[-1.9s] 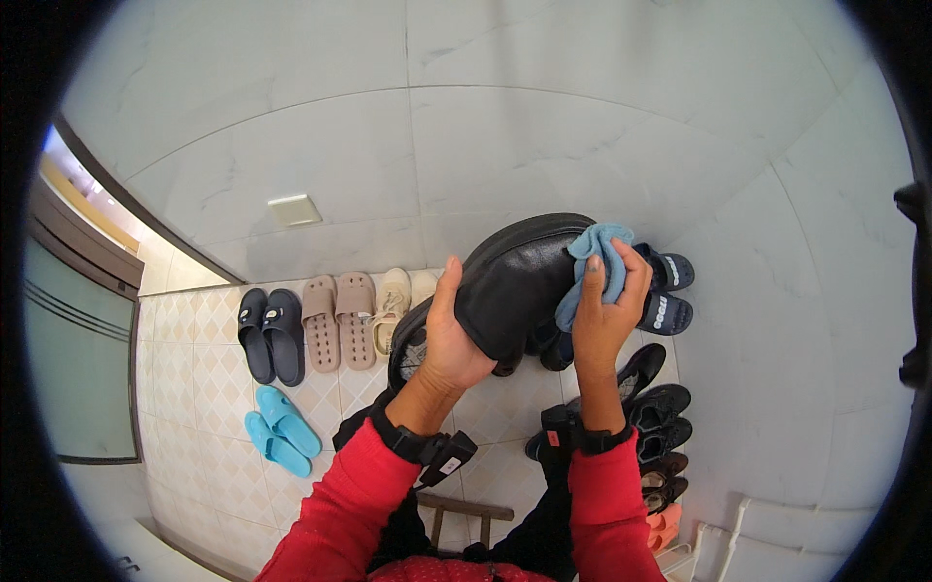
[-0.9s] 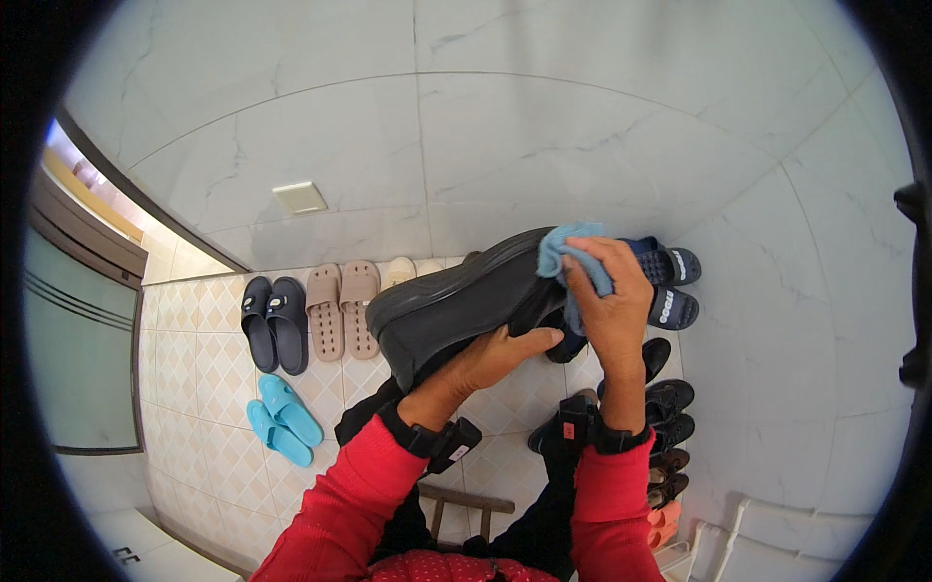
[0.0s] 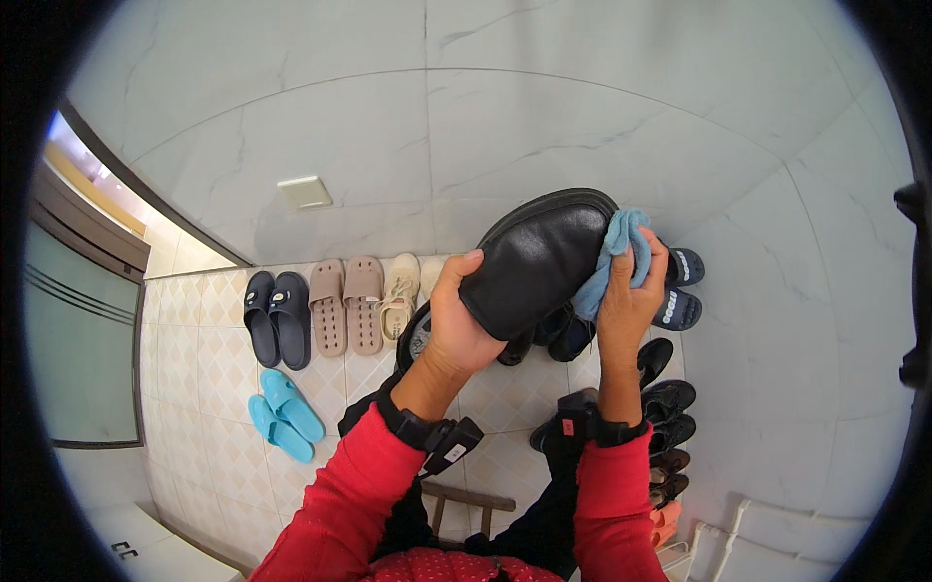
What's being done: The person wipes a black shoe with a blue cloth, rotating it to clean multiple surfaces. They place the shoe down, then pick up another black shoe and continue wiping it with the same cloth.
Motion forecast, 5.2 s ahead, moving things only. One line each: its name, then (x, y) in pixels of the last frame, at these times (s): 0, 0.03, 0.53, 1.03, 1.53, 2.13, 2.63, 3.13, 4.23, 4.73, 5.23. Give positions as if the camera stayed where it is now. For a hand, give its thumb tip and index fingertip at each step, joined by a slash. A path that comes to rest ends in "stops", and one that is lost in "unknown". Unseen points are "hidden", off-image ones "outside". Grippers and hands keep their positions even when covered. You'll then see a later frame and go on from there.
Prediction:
black leather shoe: (518, 272) (517, 271) (499, 252) (523, 259) (544, 279) (499, 303) (522, 303) (498, 324) (463, 310) (466, 303) (458, 297)
blue cloth: (616, 253) (614, 254) (539, 293) (596, 267) (643, 266) (620, 285) (695, 284) (591, 307) (519, 287) (521, 268) (512, 255)
left hand: (466, 252)/(521, 241) (463, 250)/(519, 240) (434, 239)/(488, 222) (459, 249)/(513, 239) (505, 286)/(550, 274) (548, 345)/(549, 340) (580, 330)/(554, 325) (573, 340)/(556, 339) (530, 328)/(530, 317) (520, 325)/(533, 315) (510, 328)/(519, 325)
right hand: (621, 243)/(632, 231) (616, 244)/(629, 232) (544, 287)/(556, 273) (597, 258)/(611, 249) (653, 247)/(659, 238) (635, 274)/(635, 259) (716, 281)/(706, 262) (589, 305)/(597, 296) (527, 276)/(543, 261) (525, 266)/(539, 253) (521, 252)/(534, 240)

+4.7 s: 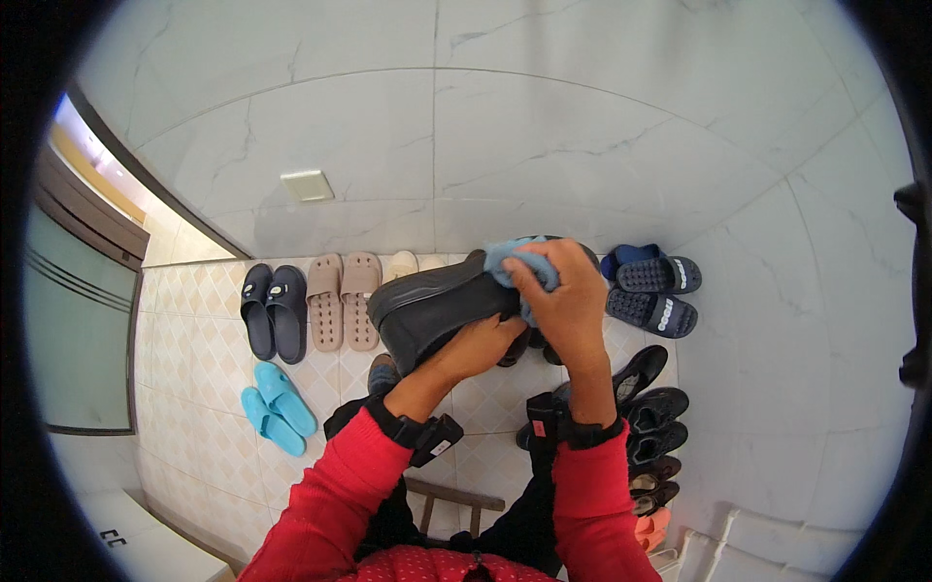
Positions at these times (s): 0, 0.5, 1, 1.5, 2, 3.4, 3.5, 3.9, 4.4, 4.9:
black leather shoe: (463, 301) (456, 295) (454, 294) (468, 268) (453, 286) (487, 264) (480, 258) (478, 251) (483, 260) (463, 279)
blue cloth: (520, 268) (511, 255) (531, 253) (563, 244) (513, 250) (562, 250) (543, 259) (530, 268) (574, 244) (581, 244)
left hand: (516, 325)/(529, 316) (507, 328)/(515, 325) (493, 341)/(511, 326) (485, 288)/(503, 283) (510, 327)/(513, 323) (443, 261)/(485, 241) (435, 256)/(477, 235) (437, 255)/(477, 234) (471, 272)/(506, 264) (503, 307)/(516, 308)
right hand: (524, 266)/(538, 254) (520, 252)/(534, 241) (534, 246)/(550, 236) (554, 242)/(573, 231) (523, 247)/(536, 234) (563, 241)/(574, 234) (544, 250)/(553, 243) (530, 264)/(543, 253) (570, 240)/(586, 225) (576, 240)/(587, 224)

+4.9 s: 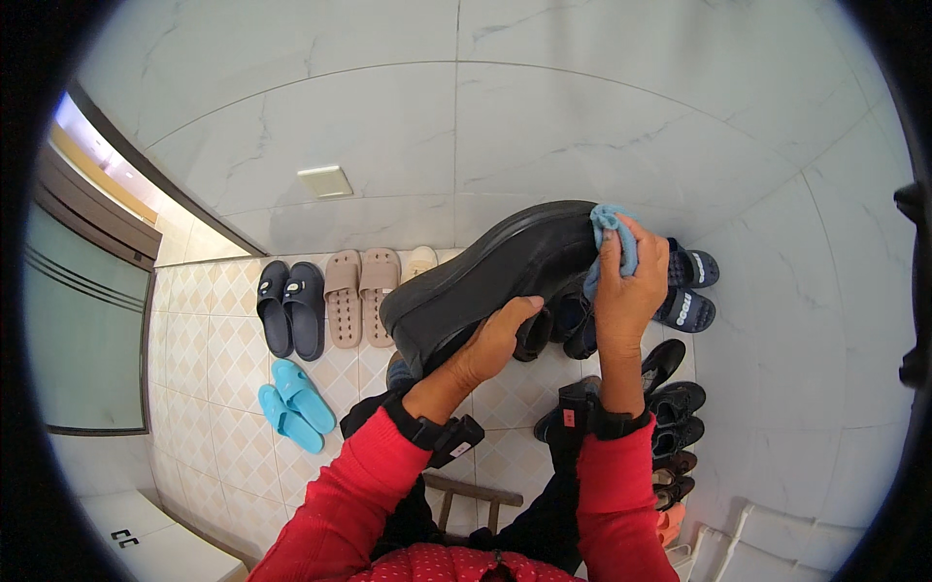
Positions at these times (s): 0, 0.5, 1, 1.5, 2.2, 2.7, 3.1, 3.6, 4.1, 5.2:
black leather shoe: (492, 276) (484, 280) (489, 277) (493, 275) (480, 275) (480, 274) (513, 259) (514, 261) (479, 283) (486, 280)
blue cloth: (612, 242) (613, 244) (613, 243) (597, 238) (528, 239) (532, 238) (591, 240) (610, 243) (579, 238) (611, 242)
left hand: (533, 305)/(545, 306) (535, 319)/(538, 311) (534, 326)/(536, 321) (518, 333)/(529, 327) (520, 321)/(515, 326) (509, 313)/(510, 312) (479, 277)/(514, 243) (496, 281)/(528, 260) (542, 319)/(541, 319) (519, 332)/(531, 322)
right hand: (606, 238)/(617, 222) (598, 234)/(613, 218) (606, 233)/(617, 220) (586, 234)/(599, 217) (533, 256)/(539, 236) (540, 250)/(549, 229) (589, 234)/(599, 222) (611, 232)/(622, 221) (578, 239)/(586, 218) (612, 229)/(621, 218)

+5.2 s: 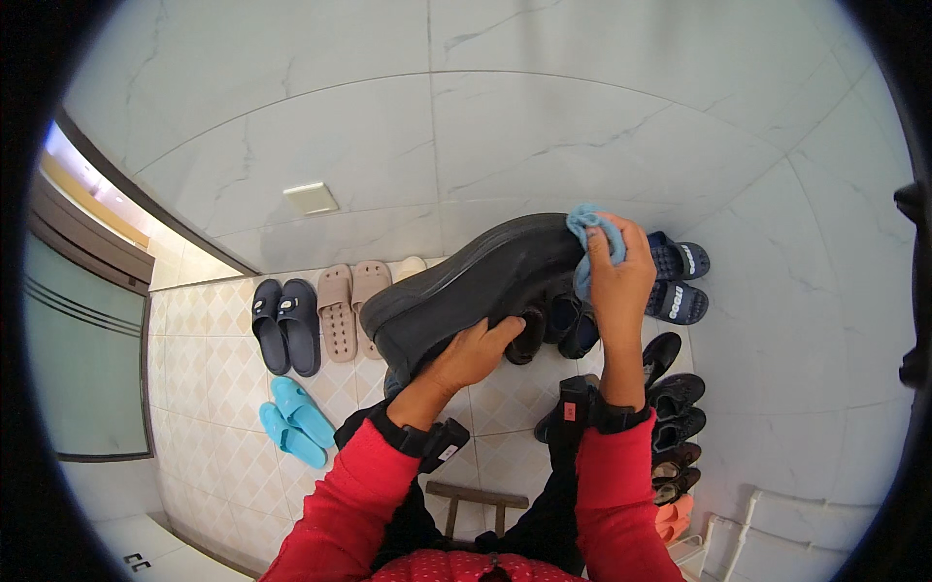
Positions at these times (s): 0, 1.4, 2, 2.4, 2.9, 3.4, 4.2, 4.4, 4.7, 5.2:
black leather shoe: (472, 287) (487, 267) (476, 263) (469, 265) (480, 262) (467, 248) (461, 295) (460, 302) (464, 281) (460, 298)
blue cloth: (593, 240) (554, 241) (554, 245) (507, 269) (528, 248) (513, 275) (580, 250) (543, 263) (471, 313) (536, 256)
left hand: (507, 336)/(519, 325) (445, 245)/(514, 234) (452, 247)/(517, 237) (439, 248)/(511, 242) (422, 244)/(492, 230) (406, 241)/(466, 220) (529, 314)/(524, 302) (528, 326)/(524, 308) (522, 338)/(529, 323) (519, 333)/(518, 319)
right hand: (592, 228)/(601, 216) (543, 248)/(553, 226) (543, 252)/(547, 230) (512, 276)/(514, 250) (528, 258)/(535, 231) (514, 267)/(520, 252) (576, 244)/(579, 224) (540, 269)/(538, 246) (479, 321)/(473, 301) (540, 258)/(540, 238)

